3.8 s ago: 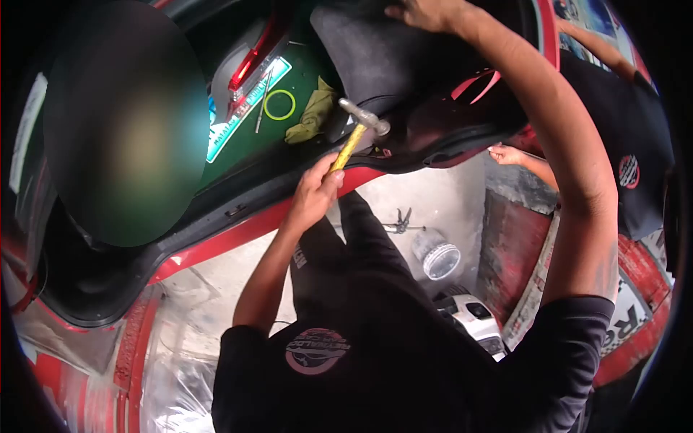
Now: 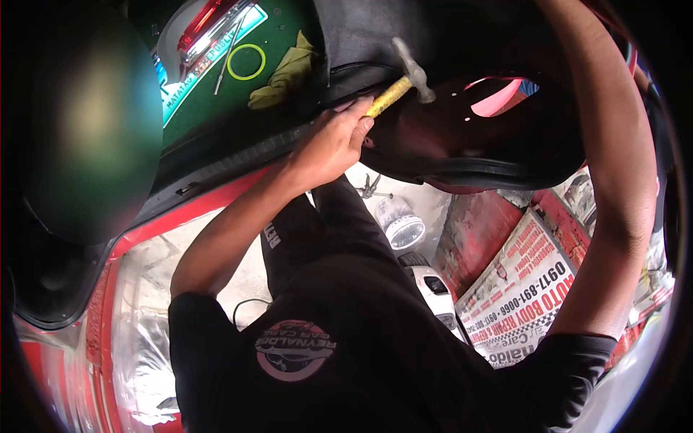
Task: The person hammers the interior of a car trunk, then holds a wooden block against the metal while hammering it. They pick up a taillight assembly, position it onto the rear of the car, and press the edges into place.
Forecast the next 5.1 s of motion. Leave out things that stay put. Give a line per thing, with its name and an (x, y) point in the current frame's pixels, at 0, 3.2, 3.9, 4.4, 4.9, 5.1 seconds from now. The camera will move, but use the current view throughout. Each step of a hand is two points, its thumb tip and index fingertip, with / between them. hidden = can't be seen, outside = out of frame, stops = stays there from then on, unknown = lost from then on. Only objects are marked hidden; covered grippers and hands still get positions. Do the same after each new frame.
yellow-handled hammer: hidden (360, 79) (307, 120) (270, 187) (235, 122) (223, 105)
gray felt trunk liner: hidden (376, 24) (392, 35) stops

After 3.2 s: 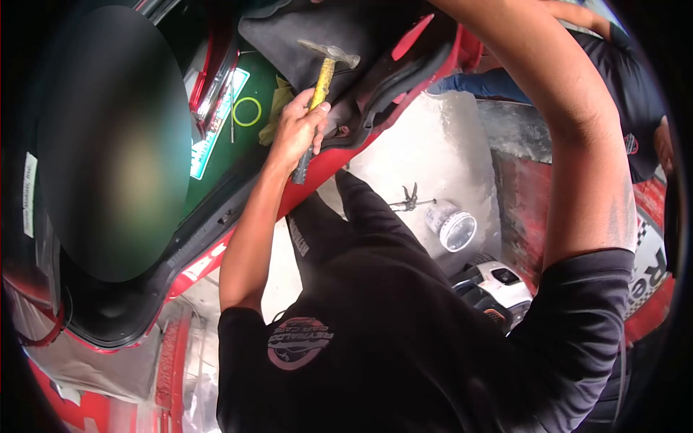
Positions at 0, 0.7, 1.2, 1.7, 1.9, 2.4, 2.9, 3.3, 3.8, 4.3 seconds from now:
yellow-handled hammer: (322, 87) (295, 126) (291, 188) (248, 160) (236, 152) (243, 145) stops
large metal ball-peen hammer: hidden hidden hidden (167, 150) (167, 150) (163, 170) (161, 196) (328, 130) (314, 7) (368, 31)
wooden block: hidden (166, 199) (166, 199) (166, 199) (166, 199) (160, 206) (217, 229) (287, 151) (371, 69) (367, 75)
left hand: (330, 104)/(330, 93) (332, 128)/(337, 108) (335, 200)/(331, 189) (195, 184)/(186, 179) (169, 208)/(154, 196) (163, 217)/(149, 210) (220, 243)/(214, 226) (288, 184)/(273, 153) (355, 95)/(344, 68) (352, 98)/(340, 67)
right hand: outside (383, 110)/(367, 76) (350, 223)/(339, 200) (256, 178)/(249, 159) (246, 160)/(236, 148) (158, 139)/(155, 132) (165, 206)/(170, 194) (332, 208)/(324, 185) (294, 49)/(218, 19) (361, 47)/(316, 16)

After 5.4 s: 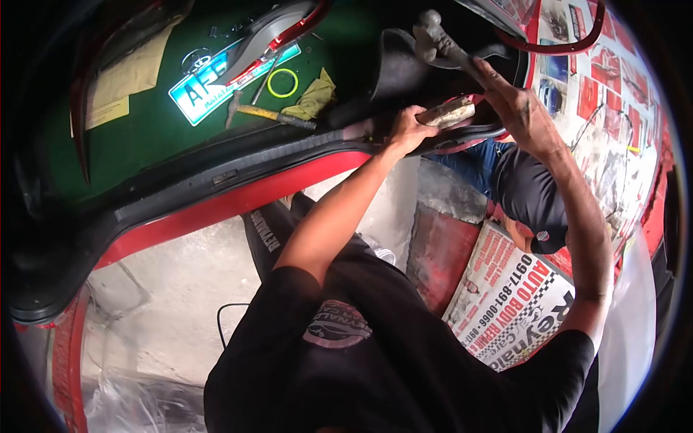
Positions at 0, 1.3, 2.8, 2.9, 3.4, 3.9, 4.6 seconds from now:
large metal ball-peen hammer: (469, 65) (466, 95) (471, 93) (456, 92) (459, 61) (462, 90) (252, 122)
wooden block: (446, 113) (445, 116) (439, 116) (440, 117) (441, 118) (434, 120) (145, 134)
left hand: (437, 128)/(428, 112) (434, 128)/(427, 111) (425, 130)/(418, 111) (428, 128)/(421, 110) (427, 129)/(419, 107) (419, 131)/(414, 109) (151, 147)/(145, 149)
right hand: (492, 91)/(480, 58) (489, 111)/(474, 84) (489, 110)/(476, 79) (480, 114)/(464, 79) (484, 82)/(462, 52) (483, 114)/(471, 78) (280, 137)/(256, 109)

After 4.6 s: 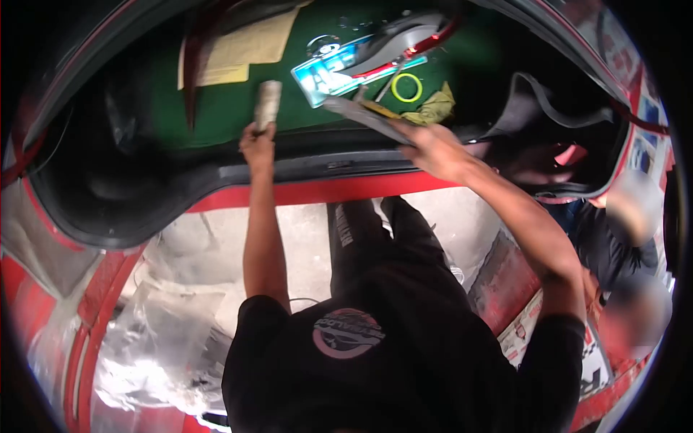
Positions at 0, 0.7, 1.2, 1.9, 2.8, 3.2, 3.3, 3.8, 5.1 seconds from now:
large metal ball-peen hammer: (379, 123) (407, 126) (558, 98) (531, 86) (527, 106) (532, 108) (533, 106) (563, 115) (538, 100)
wooden block: (266, 106) (286, 110) (521, 134) (496, 114) (498, 119) (504, 132) (504, 127) (492, 121) (489, 96)
left hand: (271, 119)/(264, 120) (291, 134)/(282, 126) (510, 137)/(502, 122) (499, 121)/(490, 102) (503, 117)/(503, 105) (510, 131)/(506, 128) (509, 135)/(506, 124) (493, 113)/(502, 104) (489, 77)/(490, 74)
right hand: (410, 150)/(392, 117) (425, 150)/(422, 121) (579, 108)/(570, 84) (546, 99)/(536, 76) (544, 125)/(542, 102) (551, 122)/(545, 113) (553, 122)/(542, 104) (573, 144)/(577, 119) (538, 98)/(536, 101)

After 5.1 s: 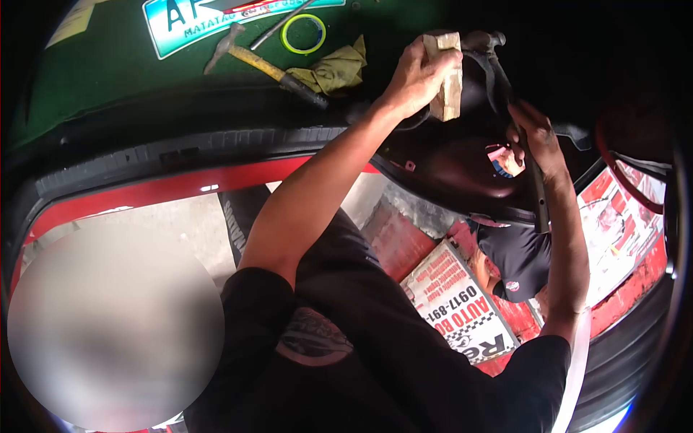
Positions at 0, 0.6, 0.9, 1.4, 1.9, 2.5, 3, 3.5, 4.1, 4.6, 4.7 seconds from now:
large metal ball-peen hammer: (509, 103) (465, 26) (516, 34) (474, 93) (563, 63) (491, 81) (504, 112) (517, 109) (482, 110) (615, 125) (550, 107)
wooden block: (445, 76) (429, 112) (435, 112) (432, 112) (434, 110) (433, 111) (442, 117) (427, 64) (441, 111) stops
gray felt trunk liner: (476, 76) (440, 55) (472, 62) stops
left hand: (460, 51)/(456, 47) (444, 108)/(431, 103) (442, 116)/(429, 107) (443, 115)/(429, 105) (439, 117)/(424, 102) (444, 116)/(430, 102) (448, 128)/(438, 114) (440, 51)/(434, 52) (447, 128)/(430, 113) (443, 127)/(430, 109) (442, 127)/(432, 108)
right hand: (513, 103)/(503, 103) (467, 35)/(469, 13) (524, 58)/(523, 35) (501, 134)/(496, 107) (556, 112)/(576, 74) (510, 123)/(508, 83) (520, 158)/(522, 114) (526, 149)/(536, 112) (496, 149)/(499, 109) (575, 174)/(613, 134) (529, 162)/(559, 123)

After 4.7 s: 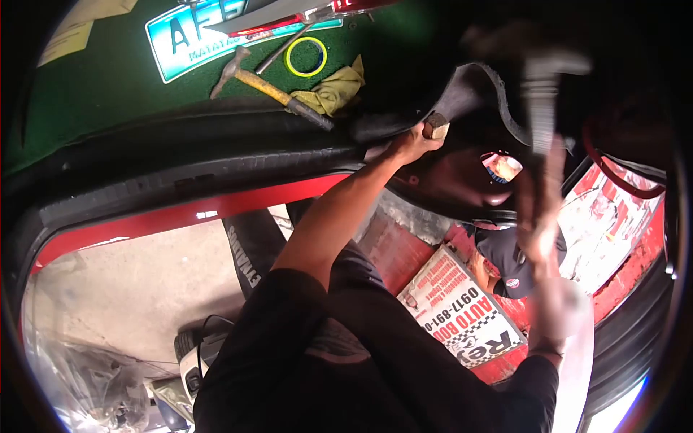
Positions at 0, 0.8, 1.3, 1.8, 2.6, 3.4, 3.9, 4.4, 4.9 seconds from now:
large metal ball-peen hammer: (541, 124) (471, 133) (500, 106) (483, 108) (421, 43) (406, 67) stops
wooden block: (435, 129) (426, 130) (426, 129) (431, 125) (162, 50) (117, 77) stops
red and gray taillight assembly: (287, 14) (287, 14) (287, 14) (287, 14) (287, 14) outside outside (308, 57) (345, 326)
left hand: (441, 142)/(429, 123) (436, 138)/(423, 127) (435, 137)/(427, 131) (436, 135)/(420, 103) (165, 63)/(153, 40) outside/(274, 5) (275, 3)/outside (128, 211)/(127, 149) (202, 404)/(170, 370)
right hand: (525, 172)/(549, 136) (489, 163)/(485, 131) (506, 153)/(512, 118) (503, 152)/(505, 108) (409, 23)/(416, 16) outside (411, 16)/(416, 11) (429, 64)/(395, 53) (466, 216)/(423, 182)

